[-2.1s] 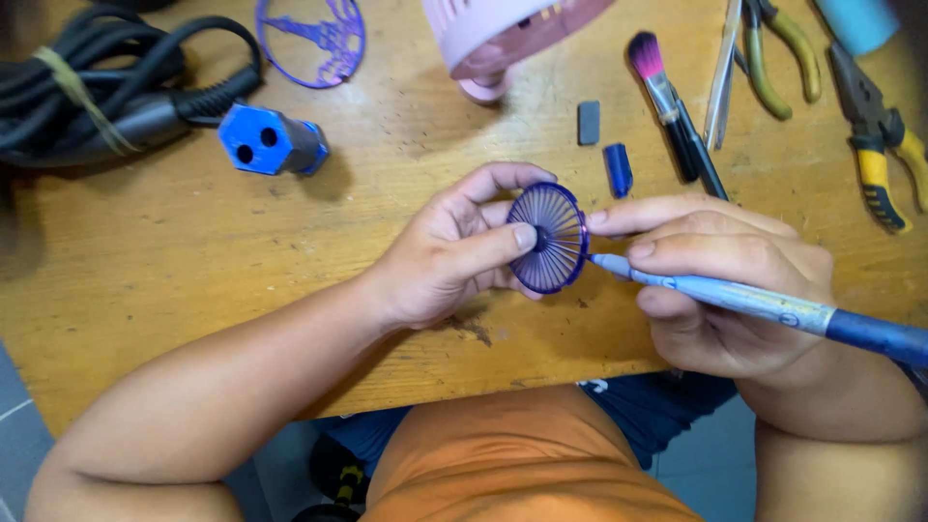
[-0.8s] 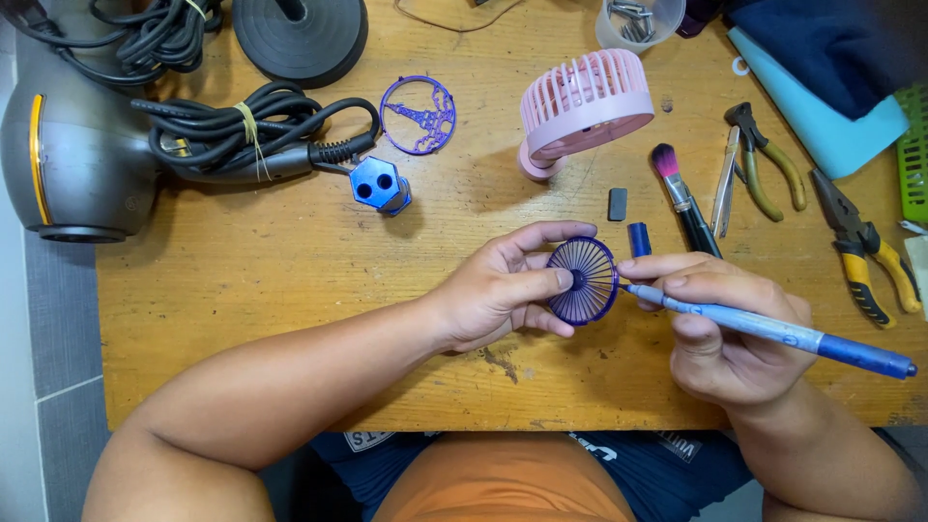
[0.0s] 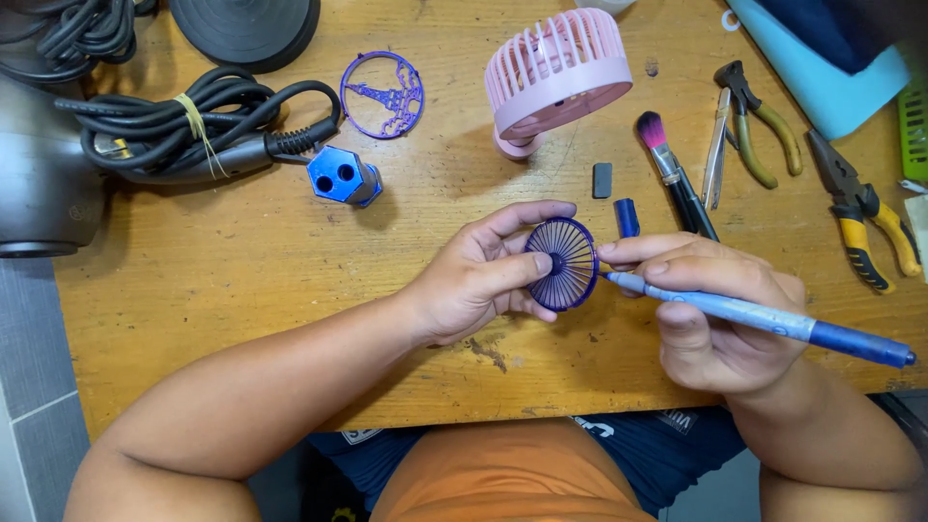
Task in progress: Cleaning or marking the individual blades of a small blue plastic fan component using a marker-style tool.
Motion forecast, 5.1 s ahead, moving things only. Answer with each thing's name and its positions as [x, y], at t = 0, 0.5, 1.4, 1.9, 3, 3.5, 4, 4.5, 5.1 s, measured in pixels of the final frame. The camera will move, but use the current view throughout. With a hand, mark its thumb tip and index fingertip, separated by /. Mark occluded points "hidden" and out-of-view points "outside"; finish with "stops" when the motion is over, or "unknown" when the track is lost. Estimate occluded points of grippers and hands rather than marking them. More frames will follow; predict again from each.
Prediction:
right hand: [667, 311]/[656, 275] [675, 292]/[660, 262] [680, 297]/[661, 265] [654, 303]/[646, 271] [662, 305]/[658, 279] [656, 313]/[655, 283] [660, 318]/[656, 287] stops

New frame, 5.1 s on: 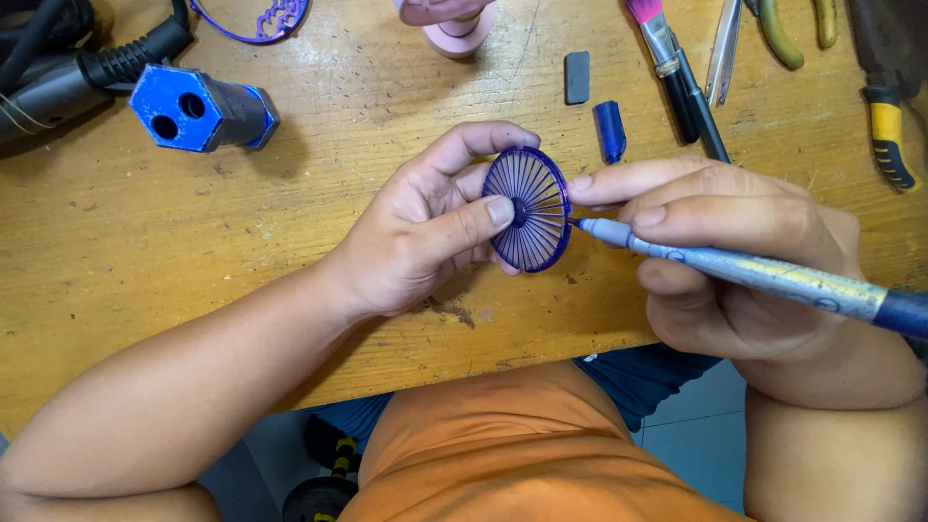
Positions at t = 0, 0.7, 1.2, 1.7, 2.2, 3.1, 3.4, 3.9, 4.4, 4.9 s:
blue marker pen: [786, 278] [775, 291] [786, 275] [784, 276] [802, 260] [789, 286] [776, 290] [767, 295] [779, 286] [785, 275]
right hand: [649, 268]/[649, 224] [638, 277]/[636, 237] [651, 262]/[645, 217] [649, 266]/[640, 220] [676, 267]/[663, 218] [657, 270]/[647, 226] [648, 277]/[641, 234] [639, 282]/[636, 245] [645, 269]/[644, 230] [648, 262]/[646, 218]

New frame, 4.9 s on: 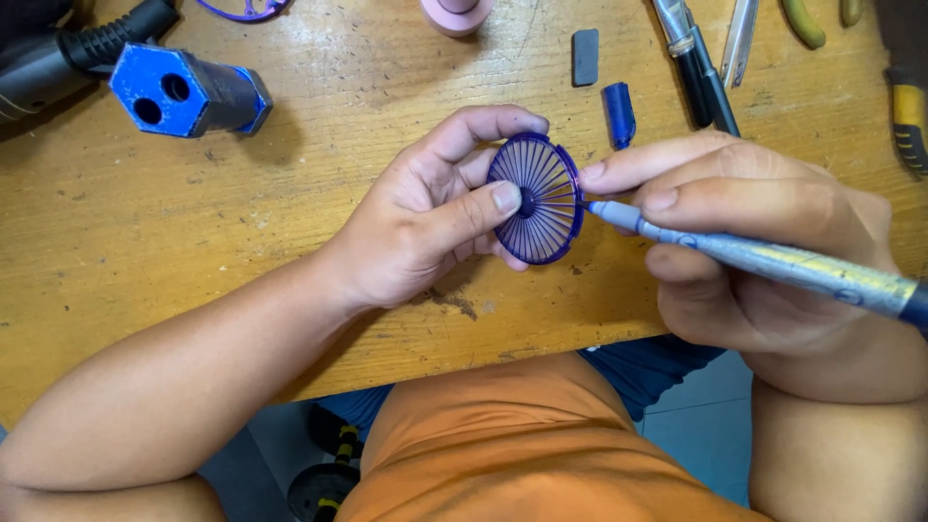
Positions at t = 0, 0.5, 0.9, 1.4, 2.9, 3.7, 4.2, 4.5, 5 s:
blue marker pen: [809, 270] [811, 260] [813, 267] [802, 257] [789, 259] [773, 282] [776, 276] [780, 276] [798, 271]
left hand: [512, 196]/[538, 129] [513, 203]/[541, 131] [513, 202]/[546, 130] [517, 203]/[547, 133] [505, 187]/[523, 116] [501, 192]/[524, 121] [505, 195]/[528, 122] stops
right hand: [660, 255]/[658, 207] [659, 244]/[658, 200] [668, 264]/[651, 217] [656, 245]/[657, 201] [655, 262]/[636, 202] [634, 274]/[622, 223] [636, 263]/[626, 207] [636, 263]/[628, 208] [650, 265]/[635, 211]

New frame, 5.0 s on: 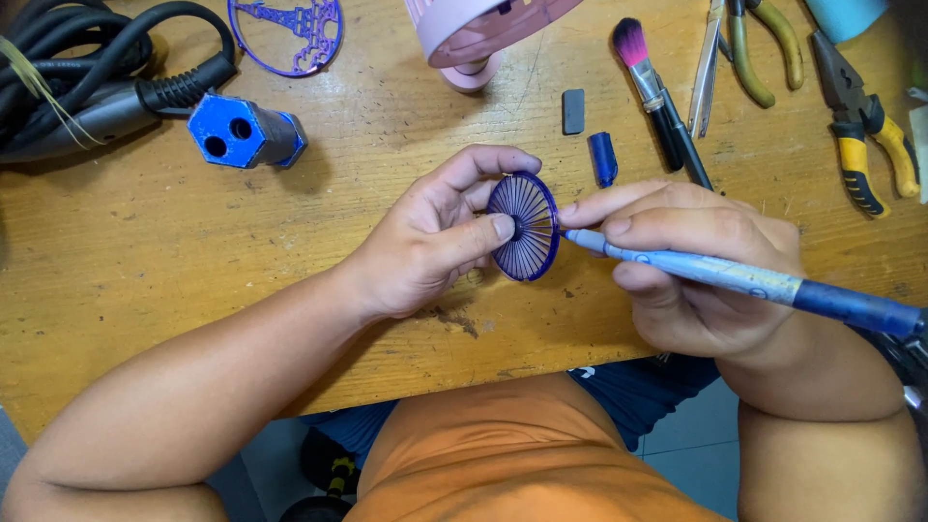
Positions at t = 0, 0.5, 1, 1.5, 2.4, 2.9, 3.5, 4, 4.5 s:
blue marker pen: [734, 277] [729, 276] [738, 272] [746, 272] [730, 284] [752, 273] [722, 288] stops

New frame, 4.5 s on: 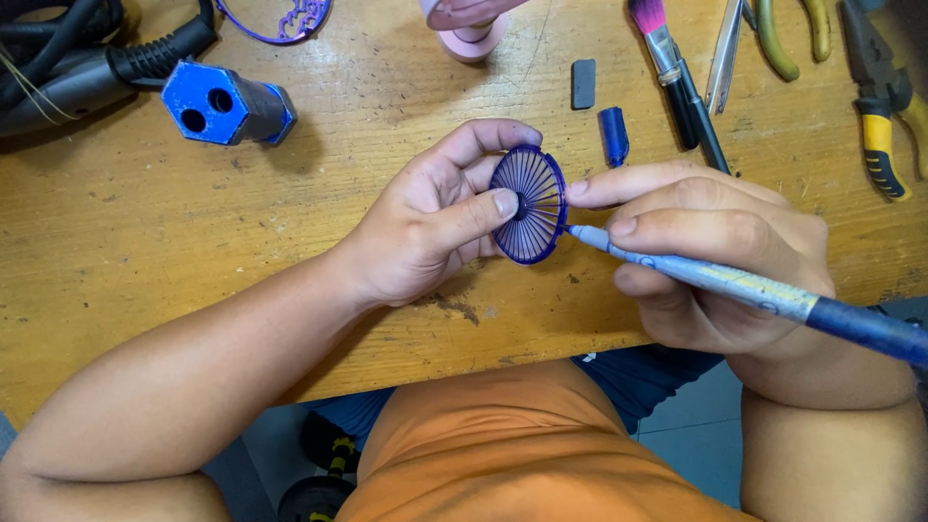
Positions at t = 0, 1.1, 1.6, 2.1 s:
blue marker pen: [745, 286] [758, 275] [771, 276] [766, 272]
right hand: [625, 270]/[620, 237] [635, 260]/[632, 226] [645, 275]/[633, 235] [644, 261]/[636, 218]

